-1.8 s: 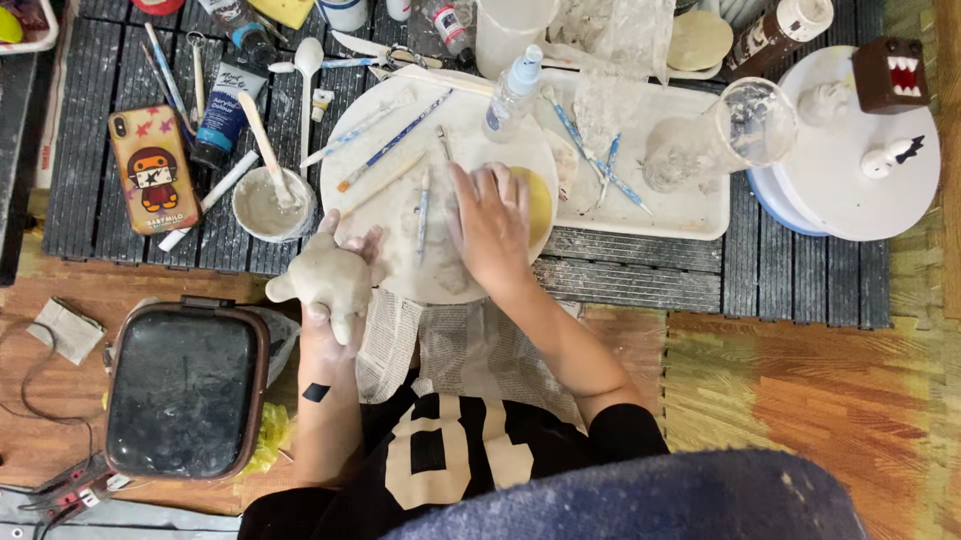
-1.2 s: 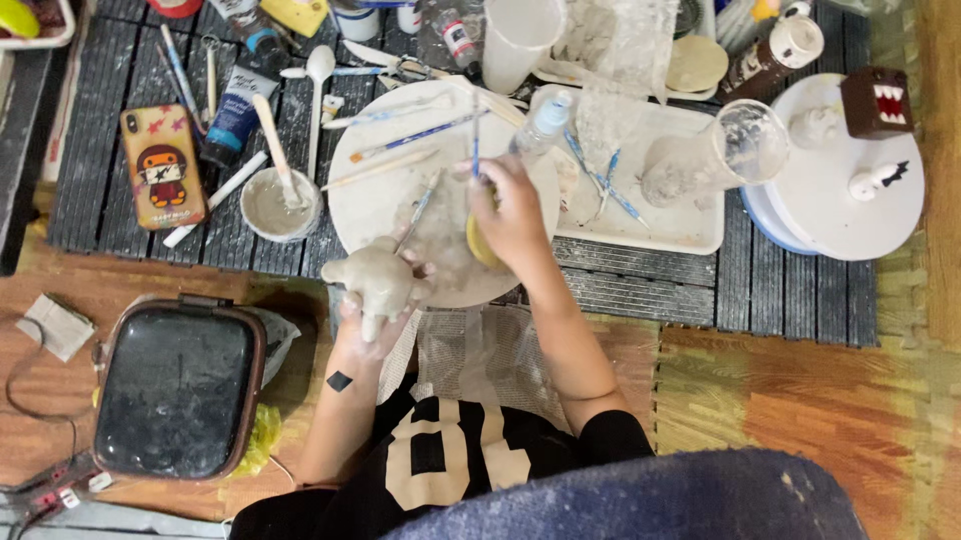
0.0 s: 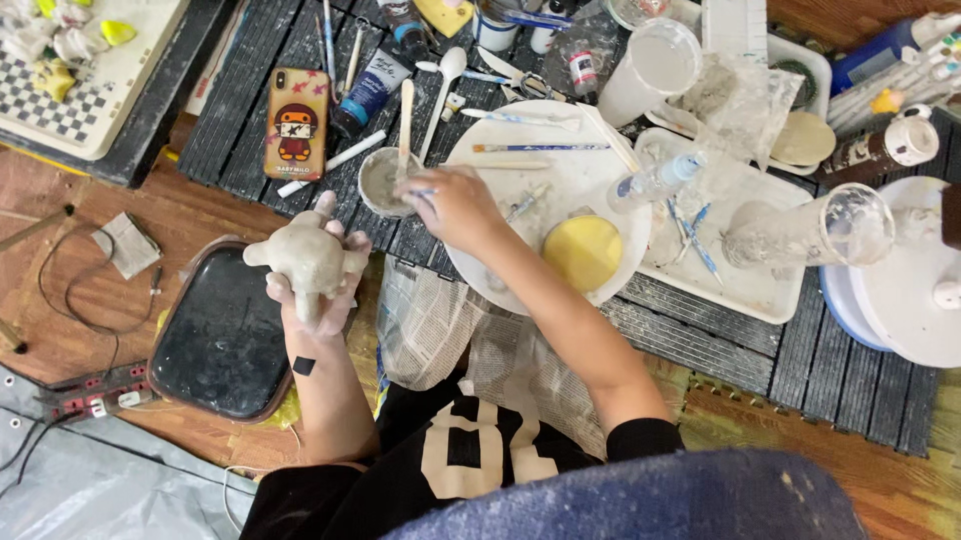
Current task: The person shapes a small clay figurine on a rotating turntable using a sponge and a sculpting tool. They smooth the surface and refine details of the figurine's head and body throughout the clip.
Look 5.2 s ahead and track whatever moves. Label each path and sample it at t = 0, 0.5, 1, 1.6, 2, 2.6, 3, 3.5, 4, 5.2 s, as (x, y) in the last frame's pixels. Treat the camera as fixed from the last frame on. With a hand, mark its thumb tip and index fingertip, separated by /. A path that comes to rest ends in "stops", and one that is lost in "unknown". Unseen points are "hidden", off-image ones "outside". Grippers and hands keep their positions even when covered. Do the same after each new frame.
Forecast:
grey clay figurine: (306, 256) (487, 222) (509, 230) (503, 233) (509, 235) (507, 239) (506, 240) (513, 243) (509, 243) (502, 249)
long blue paintbrush with clay-coated tip: (422, 192) (642, 257) (632, 299) (649, 270) (638, 279) (612, 279) (606, 278) (616, 287) (630, 277) (658, 288)
left hand: (265, 285)/(326, 200) (456, 216)/(518, 204) (486, 231)/(535, 211) (475, 235)/(522, 235) (488, 244)/(520, 243) (488, 240)/(525, 253) (484, 246)/(523, 244) (539, 265)/(507, 196) (528, 261)/(507, 199) (465, 241)/(534, 217)
right hand: (405, 197)/(398, 196) (645, 242)/(633, 247) (599, 284)/(600, 278) (625, 259)/(616, 258) (612, 272)/(604, 268) (596, 269)/(588, 269) (591, 273)/(583, 273) (594, 280)/(590, 281) (613, 271)/(605, 271) (643, 286)/(627, 277)

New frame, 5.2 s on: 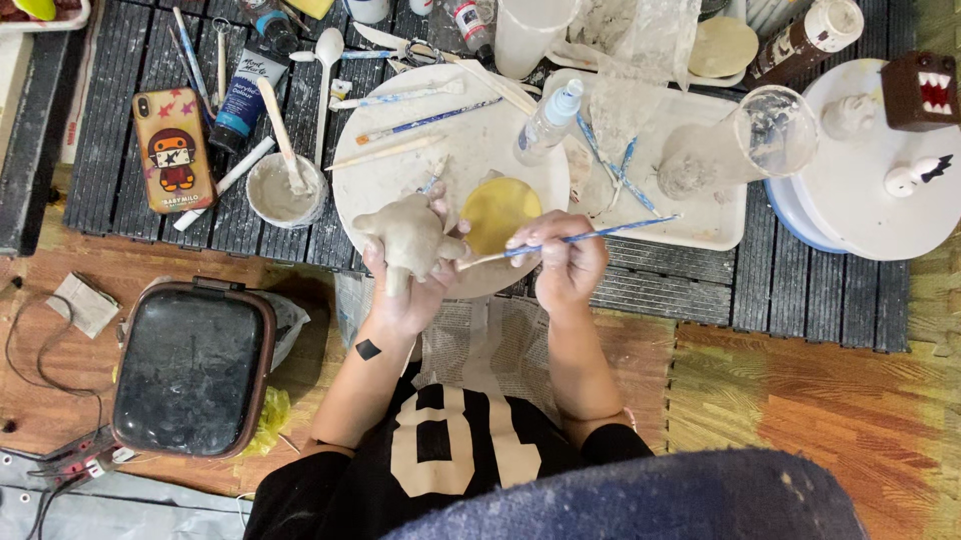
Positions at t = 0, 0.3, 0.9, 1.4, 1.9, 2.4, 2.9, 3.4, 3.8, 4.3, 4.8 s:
grey clay figurine: (407, 235) (409, 239) (407, 236) (410, 235) (409, 236) (405, 230) (366, 228) (205, 257) (208, 247) (252, 238) (337, 237)
long blue paintbrush with clay-coated tip: (568, 240) (566, 213) (567, 242) (534, 281) (571, 277) (519, 317) (568, 276) (385, 234) (357, 227) (462, 242) (463, 291)
left hand: (358, 240)/(439, 192) (361, 252)/(433, 210) (360, 250)/(432, 193) (362, 238)/(430, 214) (371, 240)/(435, 197) (366, 234)/(423, 203) (325, 235)/(389, 199) (161, 295)/(199, 204) (162, 275)/(203, 200) (203, 265)/(266, 196) (289, 252)/(357, 185)
right hand: (552, 242)/(539, 235) (545, 207)/(534, 209) (553, 235)/(539, 238) (506, 266)/(509, 268) (539, 256)/(535, 261) (473, 311)/(488, 286) (549, 270)/(545, 255) (371, 232)/(364, 214) (357, 231)/(340, 221) (420, 247)/(415, 238) (428, 280)/(428, 274)

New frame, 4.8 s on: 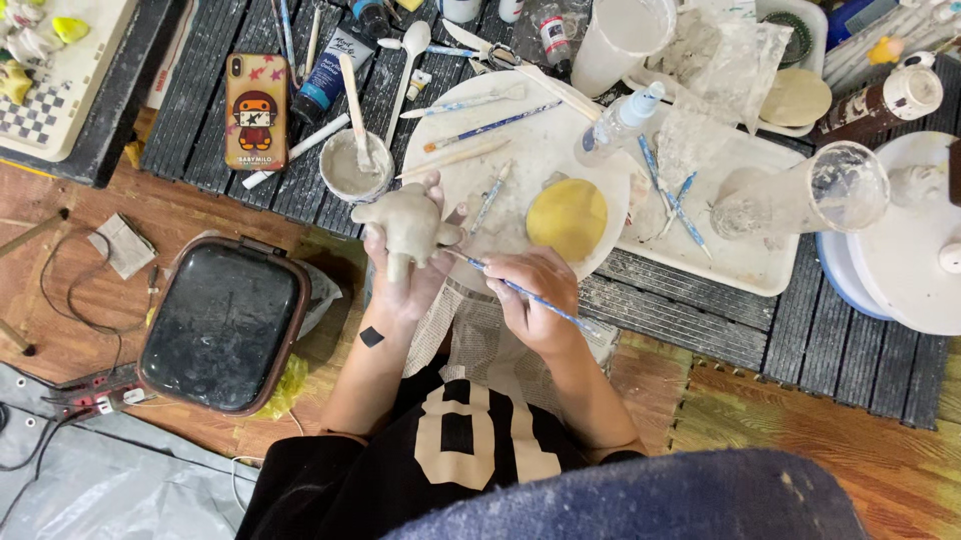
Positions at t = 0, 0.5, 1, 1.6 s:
long blue paintbrush with clay-coated tip: (522, 291) (524, 298) (551, 280) (555, 279)
right hand: (489, 275)/(493, 269) (495, 281)/(498, 275) (524, 270)/(523, 266) (539, 270)/(534, 261)

